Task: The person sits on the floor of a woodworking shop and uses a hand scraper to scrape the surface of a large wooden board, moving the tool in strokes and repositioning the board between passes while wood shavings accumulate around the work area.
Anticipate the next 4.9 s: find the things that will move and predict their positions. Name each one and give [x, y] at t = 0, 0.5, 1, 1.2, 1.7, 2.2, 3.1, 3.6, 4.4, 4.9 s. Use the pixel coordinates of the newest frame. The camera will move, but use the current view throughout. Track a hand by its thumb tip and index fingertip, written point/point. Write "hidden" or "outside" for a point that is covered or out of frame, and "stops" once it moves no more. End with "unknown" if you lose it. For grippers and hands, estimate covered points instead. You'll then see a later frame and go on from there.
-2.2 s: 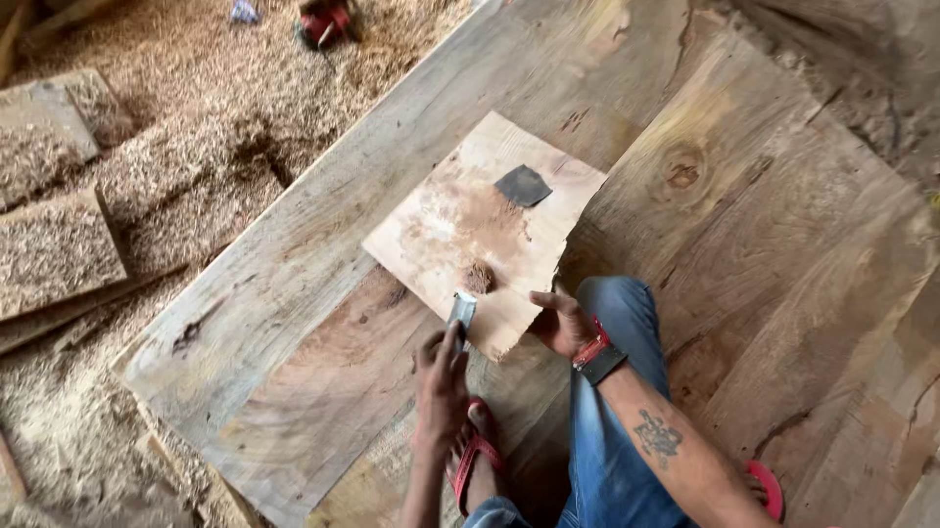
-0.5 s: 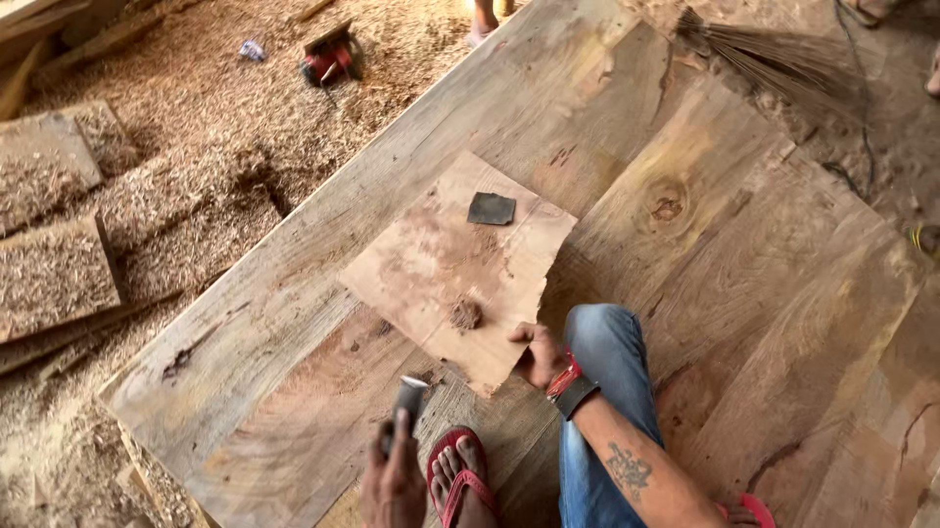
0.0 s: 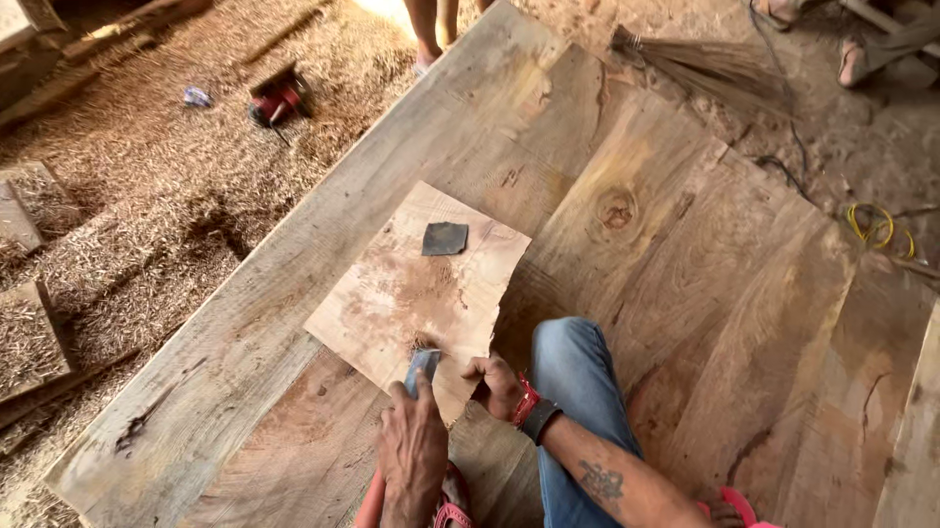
chisel with red-orange handle: [401, 433] [384, 443] [330, 476] [343, 480] [357, 492] outside [198, 473] [219, 481] [164, 485] [179, 496]
thin plywood sheet: [420, 293] [426, 298] [428, 299] [427, 301] [429, 300] [435, 298] [459, 289] [473, 286] [459, 289] [463, 293]
small dark square scraper plate: [445, 238] [451, 244] [449, 245] [450, 248] [450, 247] [452, 243] [472, 240] [486, 241] [473, 241] [479, 247]
lump of brown wood filler: [423, 345] [426, 354] [425, 357] [424, 361] [426, 363] [429, 357] [459, 350] [475, 353] [455, 353] [455, 360]
left hand: [424, 416]/[415, 370] [421, 408]/[422, 394] [375, 437]/[385, 426] [382, 442]/[387, 432] [399, 448]/[395, 449] [357, 511]/[360, 483] [176, 452]/[148, 454] [207, 462]/[182, 457] [165, 449]/[138, 445] [179, 461]/[155, 457]
right hand: [469, 368]/[466, 363] [467, 374]/[474, 376] [467, 371]/[471, 378] [468, 375]/[470, 381] [474, 373]/[473, 380] [476, 369]/[471, 369] [500, 363]/[490, 361] [515, 367]/[509, 366] [498, 365]/[490, 367] [497, 374]/[490, 377]

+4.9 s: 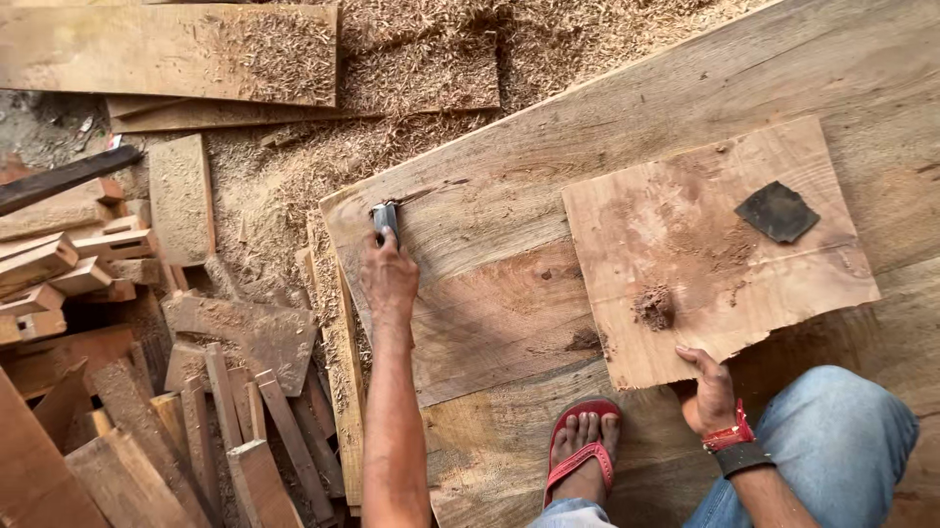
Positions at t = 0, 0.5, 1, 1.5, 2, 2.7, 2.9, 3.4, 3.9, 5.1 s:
chisel with red-orange handle: [391, 271] [396, 271] [391, 290] [386, 279] [357, 274] [369, 265] [369, 264] [343, 270] [341, 284] [410, 297]
lump of brown wood filler: [654, 307] [656, 300] [649, 287] [651, 299] [648, 299] [655, 304] [653, 302] [649, 297] [650, 294] [659, 296]
left hand: [401, 245]/[386, 230] [399, 252]/[395, 243] [400, 273]/[395, 255] [387, 252]/[373, 235] [377, 261]/[369, 251] [383, 249]/[389, 230] [383, 248]/[388, 237] [370, 257]/[371, 248] [373, 275]/[378, 265] [405, 283]/[400, 259]
right hand: [690, 350]/[678, 345] [690, 346]/[676, 337] [687, 334]/[672, 325] [688, 346]/[677, 337] [685, 347]/[674, 338] [688, 349]/[677, 341] [689, 345]/[677, 338] [684, 339]/[671, 331] stops

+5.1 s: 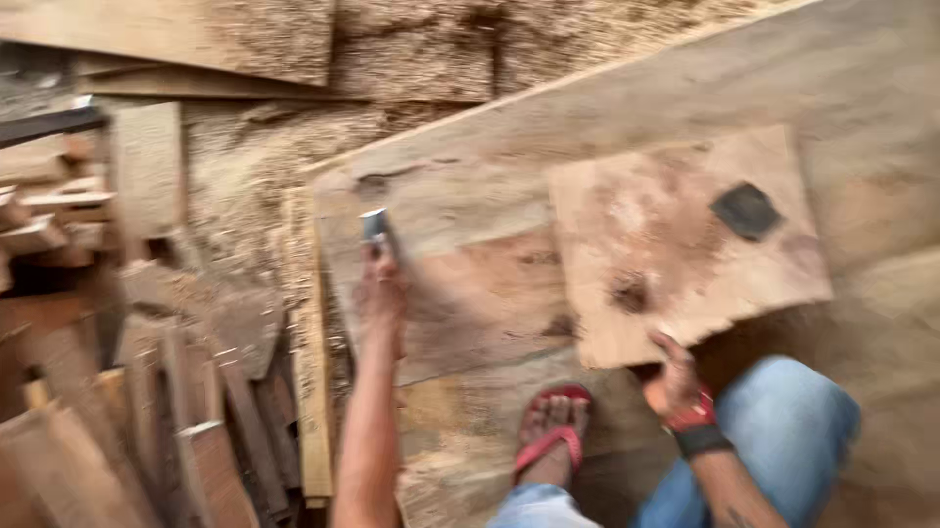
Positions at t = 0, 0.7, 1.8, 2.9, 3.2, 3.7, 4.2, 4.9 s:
chisel with red-orange handle: [385, 279] [564, 348] [418, 304] [384, 254] [382, 244] [342, 228] [346, 246] [334, 273]
thin plywood sheet: [684, 242] [655, 235] [676, 235] [680, 245] [676, 234] [682, 235] [690, 244] [686, 235]
small dark square scraper plate: [746, 211] [726, 207] [735, 203] [738, 216] [733, 198] [737, 198] [747, 208] [743, 199]
lump of brown wood filler: [629, 292] [605, 280] [614, 281] [618, 295] [620, 275] [623, 275] [636, 290] [632, 278]
left hand: [381, 263]/[378, 239] [584, 348]/[593, 305] [439, 274]/[442, 246] [384, 246]/[379, 208] [387, 235]/[385, 198] [352, 211]/[360, 177] [350, 230]/[355, 204] [349, 265]/[363, 219]
right hand: [654, 335]/[639, 321] [629, 331]/[613, 320] [641, 321]/[624, 308] [644, 342]/[636, 334] [644, 330]/[636, 313] [642, 319]/[634, 315] [653, 332]/[648, 323] [652, 321]/[644, 314]

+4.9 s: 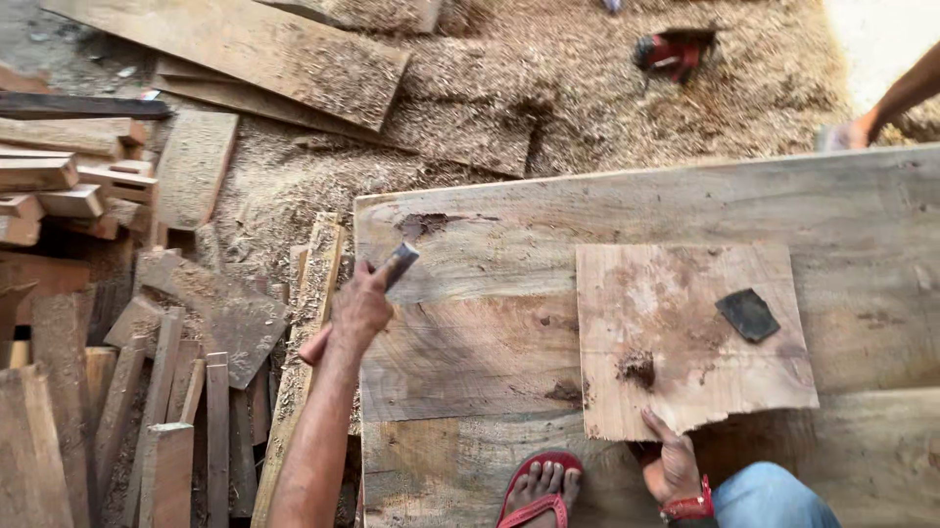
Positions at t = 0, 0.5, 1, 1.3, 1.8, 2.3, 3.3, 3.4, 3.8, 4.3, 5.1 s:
chisel with red-orange handle: [360, 304] [381, 293] [359, 301] [359, 264] [364, 280] [393, 294] [409, 302] [409, 305] [414, 322] [410, 303] [358, 272]
thin plywood sheet: [690, 337] [695, 344] [693, 346] [691, 348] [695, 354] [694, 354] [703, 353] [703, 352] [700, 350] [696, 354] [689, 343]
small dark square scraper plate: [746, 315] [751, 321] [749, 321] [749, 322] [752, 327] [752, 329] [758, 331] [757, 329] [753, 324] [754, 330] [747, 313]
lump of brown wood filler: [634, 368] [639, 376] [637, 377] [637, 379] [639, 388] [638, 388] [645, 391] [645, 390] [640, 383] [640, 389] [634, 369]
left hand: [375, 300]/[399, 260] [399, 274]/[405, 267] [382, 277]/[382, 259] [381, 259]/[406, 244] [394, 273]/[394, 243] [402, 264]/[389, 245] [416, 276]/[407, 258] [414, 286]/[402, 255] [421, 302]/[409, 269] [413, 289]/[399, 255] [371, 260]/[378, 246]
right hand: [649, 414]/[641, 406] [652, 424]/[647, 416] [658, 423]/[651, 413] [661, 427]/[654, 419] [663, 434]/[657, 427] [663, 435]/[655, 426] [667, 435]/[660, 420] [666, 432]/[660, 417] [665, 430]/[654, 415] [665, 436]/[655, 424] [666, 419]/[655, 409]

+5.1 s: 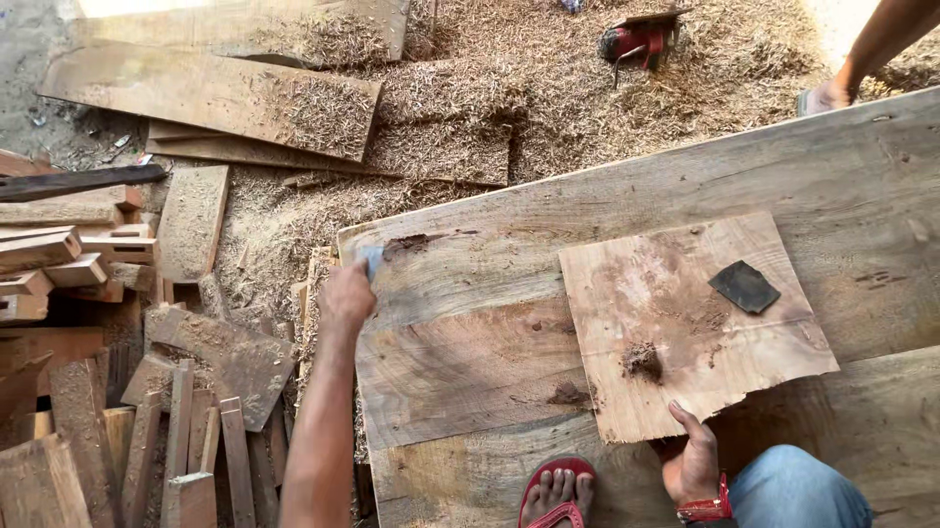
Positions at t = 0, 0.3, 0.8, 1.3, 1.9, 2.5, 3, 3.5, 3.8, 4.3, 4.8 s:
chisel with red-orange handle: [352, 301] [374, 326] [365, 280] [381, 272] [393, 313] [418, 340] [368, 267] [348, 277] [345, 289] [333, 294] [322, 328]
thin plywood sheet: [690, 326] [692, 328] [686, 330] [680, 343] [670, 358] [673, 330] [681, 330] [700, 341] [705, 348] [705, 347] [697, 335]
small dark square scraper plate: [743, 287] [746, 291] [740, 294] [729, 313] [712, 323] [721, 291] [744, 292] [759, 304] [766, 312] [762, 309] [754, 303]
lump of brown wood filler: [639, 359] [642, 365] [632, 370] [614, 393] [601, 413] [616, 370] [640, 371] [656, 385] [661, 395] [660, 394] [650, 383]
left hand: [363, 287]/[368, 273] [381, 310]/[381, 302] [379, 265]/[375, 263] [386, 263]/[377, 268] [400, 301]/[377, 279] [428, 325]/[429, 293] [421, 261]/[424, 243] [390, 276]/[394, 265] [384, 288]/[390, 275] [374, 292]/[378, 278] [361, 311]/[362, 292]
right hand: [678, 406]/[666, 397] [678, 411]/[664, 402] [670, 416]/[656, 402] [661, 448]/[640, 437] [653, 482]/[647, 475] [657, 426]/[650, 419] [682, 426]/[673, 414] [696, 444]/[694, 441] [704, 455]/[704, 453] [702, 454]/[702, 453] [691, 444]/[692, 444]

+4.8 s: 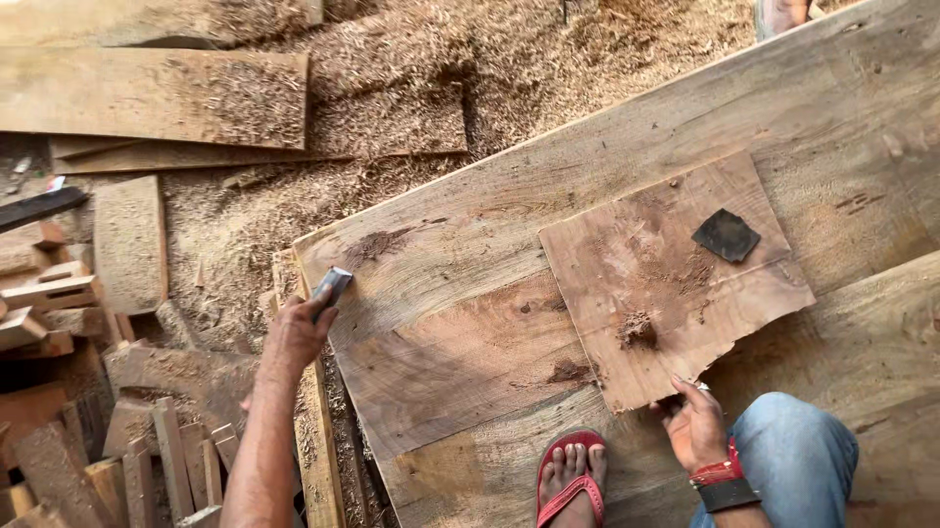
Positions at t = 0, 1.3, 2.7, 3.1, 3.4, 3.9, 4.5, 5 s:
chisel with red-orange handle: [298, 337] [348, 321] [492, 384] [516, 389] [464, 364] [495, 290] [538, 294] [760, 66]
thin plywood sheet: [674, 276] [660, 268] [636, 280] [675, 279] [926, 269] outside [939, 274] [865, 264]
small dark square scraper plate: [726, 236] [712, 230] [716, 237] [775, 242] outside outside outside outside
lump of brown wood filler: [634, 329] [613, 316] [613, 330] [651, 332] [872, 324] outside [846, 272] [782, 255]
left hand: [336, 313]/[333, 292] [369, 295]/[364, 288] [512, 387]/[521, 366] [544, 399]/[561, 376] [491, 363]/[492, 329] [522, 276]/[528, 255] [577, 287]/[584, 263] [795, 123]/[812, 117]
right hand: [679, 380]/[680, 380] [655, 372]/[653, 367] [623, 385]/[632, 400] [667, 399]/[664, 407] [864, 433]/[849, 427] outside [801, 313]/[796, 309] [740, 294]/[727, 285]

